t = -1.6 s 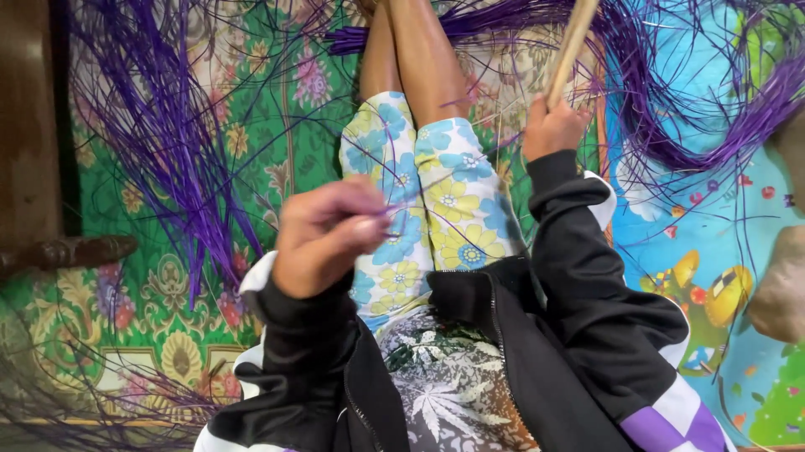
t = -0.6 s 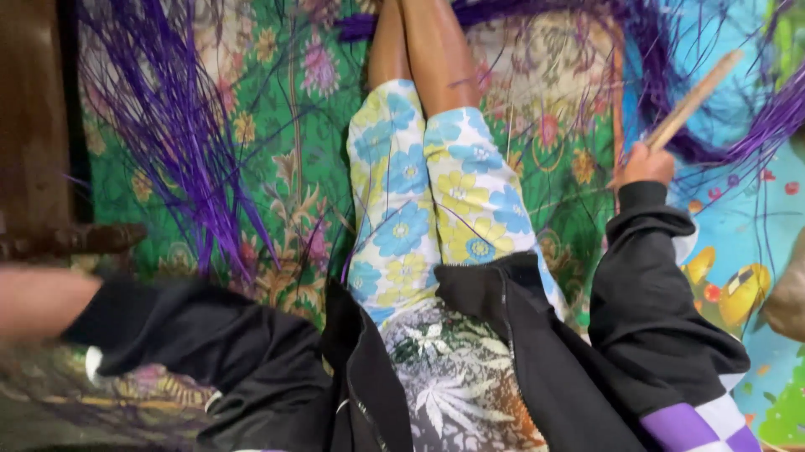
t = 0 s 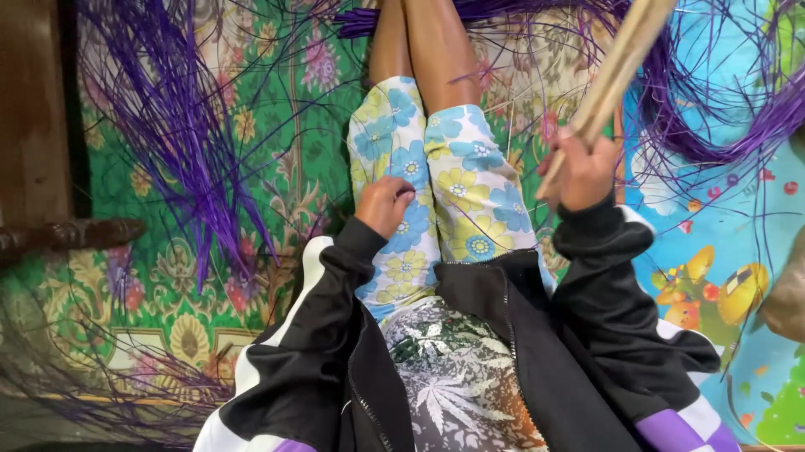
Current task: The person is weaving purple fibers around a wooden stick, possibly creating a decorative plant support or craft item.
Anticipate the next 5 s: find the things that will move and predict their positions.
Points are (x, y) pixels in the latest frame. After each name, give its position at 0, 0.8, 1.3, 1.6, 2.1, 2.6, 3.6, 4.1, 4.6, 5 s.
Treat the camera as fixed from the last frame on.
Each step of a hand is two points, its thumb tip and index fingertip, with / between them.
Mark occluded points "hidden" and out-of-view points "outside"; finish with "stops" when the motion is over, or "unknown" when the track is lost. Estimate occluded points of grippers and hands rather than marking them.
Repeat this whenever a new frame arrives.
flat wooden stick: (610, 82) (441, 71) (625, 43) (612, 47) (494, 54) (656, 27) (517, 36) (625, 35) (665, 39) (499, 59)
thin purple fiber strand: (434, 188) (448, 185) (479, 187) (429, 195) (438, 202) (482, 240) (477, 176) (436, 183) (399, 159) (461, 178)
left hand: (416, 197)/(415, 190) (446, 185)/(446, 187) (419, 227)/(416, 231) (405, 215)/(401, 215) (447, 218)/(446, 222) (431, 298)/(427, 301) (473, 199)/(472, 197) (338, 232)/(347, 227) (374, 173)/(380, 167) (464, 189)/(462, 192)
right hand: (567, 127)/(556, 145) (450, 159)/(461, 167) (596, 80)/(600, 93) (591, 85)/(631, 48) (452, 129)/(465, 157) (603, 63)/(601, 76) (485, 89)/(495, 121) (579, 84)/(581, 100) (602, 102)/(607, 85) (456, 143)/(458, 156)

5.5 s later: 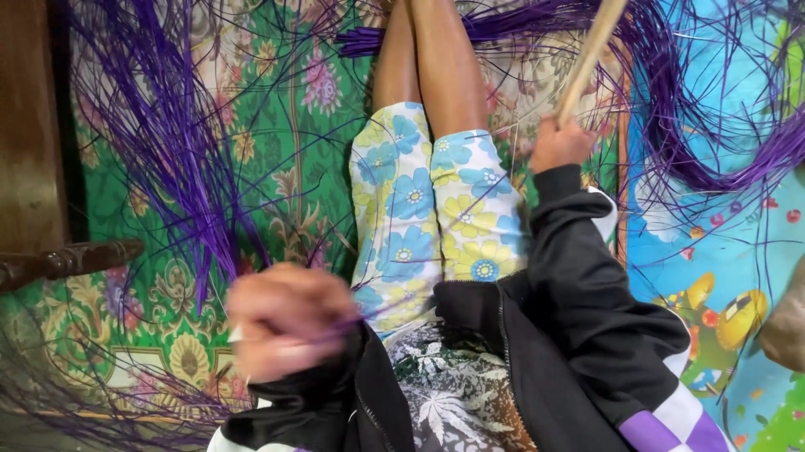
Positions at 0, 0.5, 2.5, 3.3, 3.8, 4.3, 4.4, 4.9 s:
flat wooden stick: (590, 56) (549, 63) (655, 81) (675, 75) (729, 153) (642, 80) (632, 75) (435, 121)
thin purple fiber strand: (447, 239) (413, 162) (412, 172) (452, 180) (88, 142) hidden hidden hidden
thin purple fiber strand: hidden hidden (376, 235) (376, 235) (376, 235) (374, 239) (375, 237) (395, 205)
left hand: (313, 357)/(322, 351) (353, 150)/(350, 135) (322, 191)/(327, 186) (378, 233)/(389, 242) (59, 220)/(44, 225) (357, 272)/(346, 256) (359, 272)/(350, 255) (391, 230)/(404, 225)
right hand: (545, 116)/(554, 124) (507, 133)/(528, 142) (563, 135)/(563, 141) (584, 124)/(581, 109) (696, 147)/(681, 155) (572, 148)/(568, 139) (560, 151)/(557, 143) (432, 201)/(426, 198)

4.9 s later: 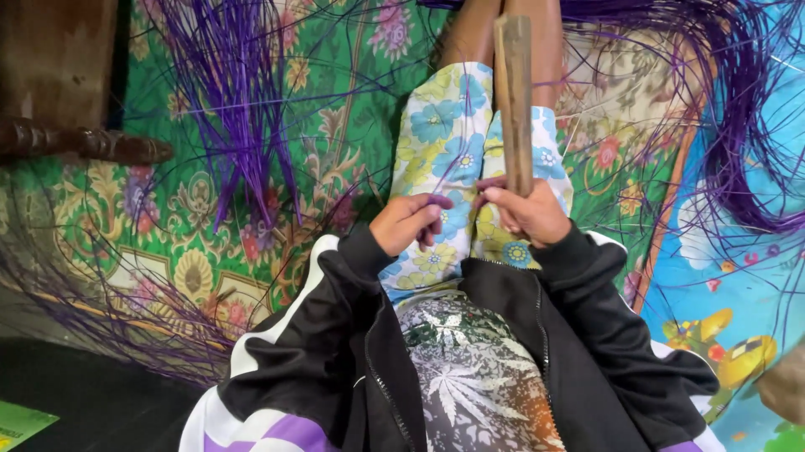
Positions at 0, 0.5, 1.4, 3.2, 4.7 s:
flat wooden stick: (514, 107) (525, 88) (614, 83) hidden (614, 59)
thin purple fiber strand: (463, 186) (481, 180) (504, 178) (545, 151) (544, 178)
left hand: (434, 209)/(448, 208) (467, 207)/(476, 219) (425, 162)/(441, 162) (456, 167)/(449, 165) (520, 196)/(506, 221)
right hand: (488, 191)/(481, 185) (482, 187)/(481, 173) (532, 149)/(535, 145) unknown

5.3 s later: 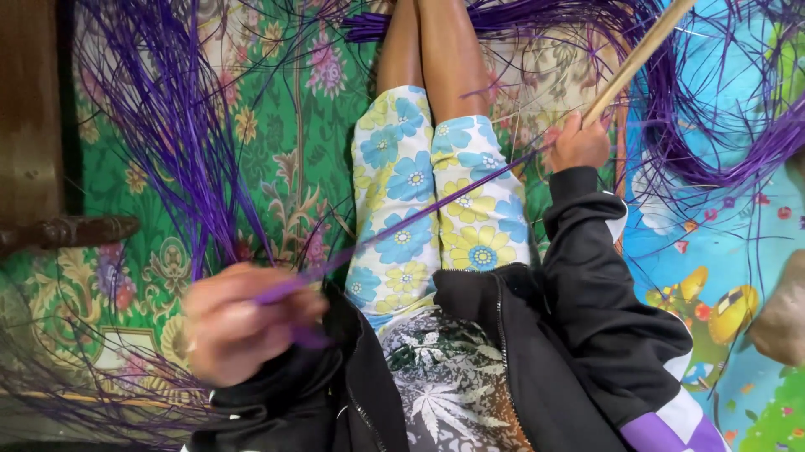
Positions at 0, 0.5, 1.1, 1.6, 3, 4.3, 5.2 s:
flat wooden stick: (635, 63) (657, 76) (478, 61) (536, 49) (743, 133) (538, 48) (708, 56)
thin purple fiber strand: (421, 215) (311, 189) (536, 132) (481, 165) (119, 208) (403, 141) (517, 169)
left hand: (260, 333)/(256, 329) outside (461, 166)/(456, 174) (479, 180)/(467, 198) outside (347, 130)/(359, 130) (454, 193)/(452, 189)
right hand: (577, 112)/(578, 126) (599, 127)/(607, 132) (466, 129)/(482, 138) (502, 102)/(515, 120) (691, 177)/(696, 181) (503, 152)/(531, 120) (645, 139)/(635, 112)

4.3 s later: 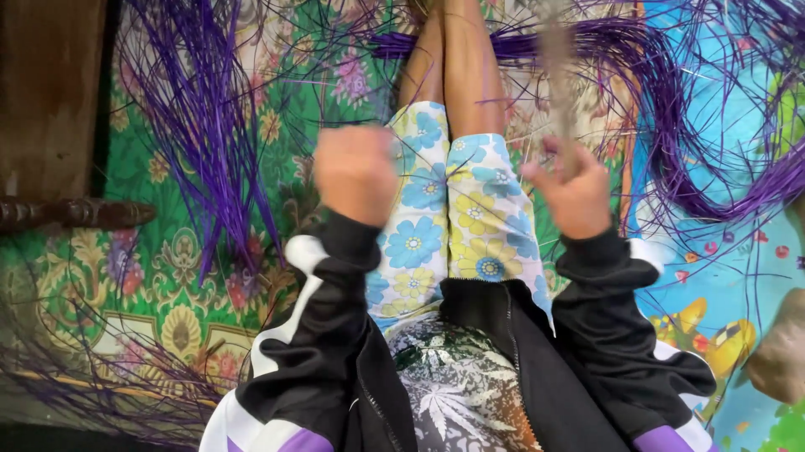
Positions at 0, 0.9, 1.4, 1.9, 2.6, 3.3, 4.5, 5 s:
flat wooden stick: (558, 82) (714, 102) hidden hidden (477, 102) (577, 49) (712, 79) hidden
thin purple fiber strand: (428, 157) (529, 192) (551, 278) (113, 1) hidden hidden hidden hidden
tied bundle of purple fibers: (660, 82) (660, 82) (660, 82) (660, 82) (660, 82) (660, 82) (686, 61) (693, 66)
left hand: (376, 142)/(386, 143) (469, 211)/(468, 207) (481, 233)/(480, 229) outside/(108, 7) (249, 266)/(244, 265) (231, 245)/(207, 237) (463, 267)/(470, 254) (466, 256)/(466, 249)
right hand: (519, 175)/(546, 147) (652, 175)/(644, 148) unknown

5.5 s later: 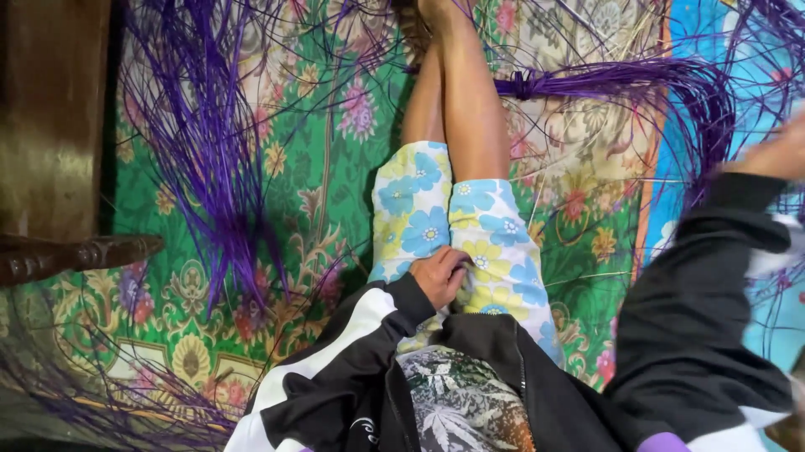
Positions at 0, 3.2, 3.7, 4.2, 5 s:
few purple fiber strands: hidden hidden hidden (598, 111) (546, 219)
left hand: (461, 269)/(466, 257) (539, 169)/(539, 146) (542, 148)/(542, 109) (544, 142)/(545, 133) (509, 241)/(514, 235)

